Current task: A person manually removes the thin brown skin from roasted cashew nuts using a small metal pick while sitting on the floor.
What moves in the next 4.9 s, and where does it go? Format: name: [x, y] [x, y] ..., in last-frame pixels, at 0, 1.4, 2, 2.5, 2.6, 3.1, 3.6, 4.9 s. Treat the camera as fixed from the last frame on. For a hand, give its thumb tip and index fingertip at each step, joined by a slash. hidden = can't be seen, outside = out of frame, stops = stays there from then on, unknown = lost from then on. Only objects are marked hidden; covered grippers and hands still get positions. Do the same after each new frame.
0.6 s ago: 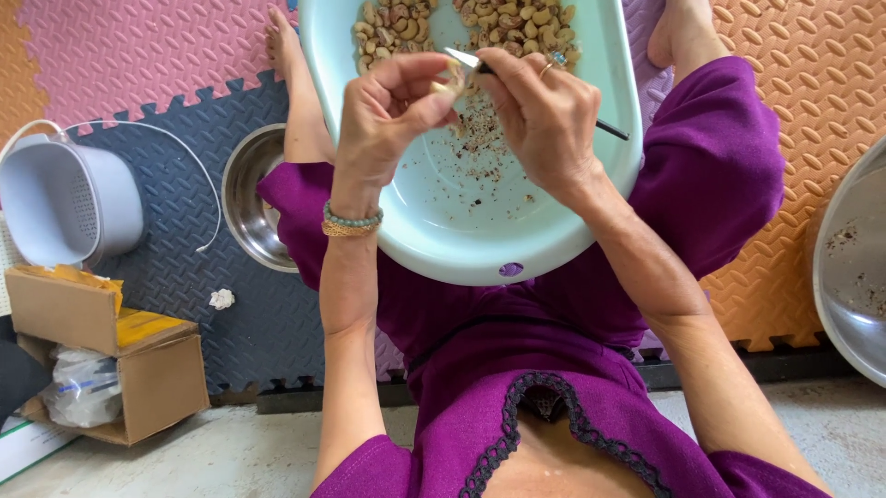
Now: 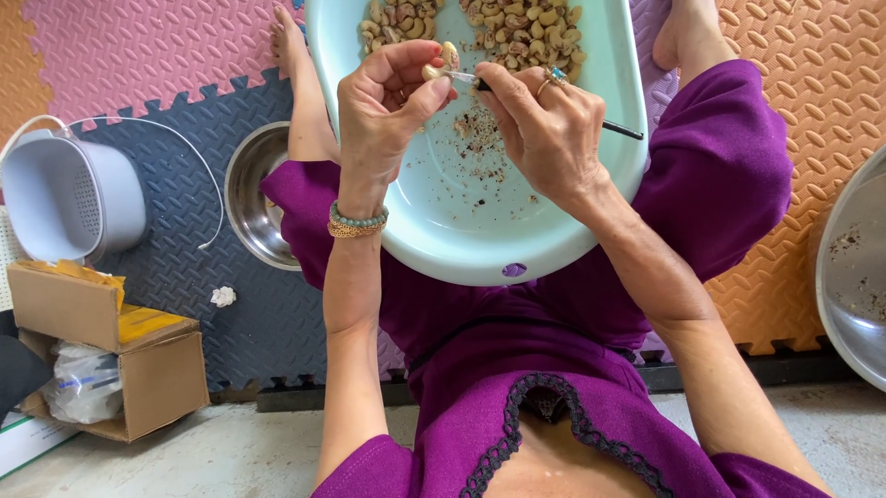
cashew nut: [444, 64] [447, 58] [453, 64] [457, 84] [468, 94] [444, 68] [447, 74] [453, 72]
left hand: [445, 89]/[434, 49] [434, 82]/[434, 45] [435, 84]/[440, 53] [448, 104]/[451, 74] [457, 112]/[462, 81] [440, 91]/[435, 59] [442, 95]/[439, 64] [443, 95]/[443, 63]

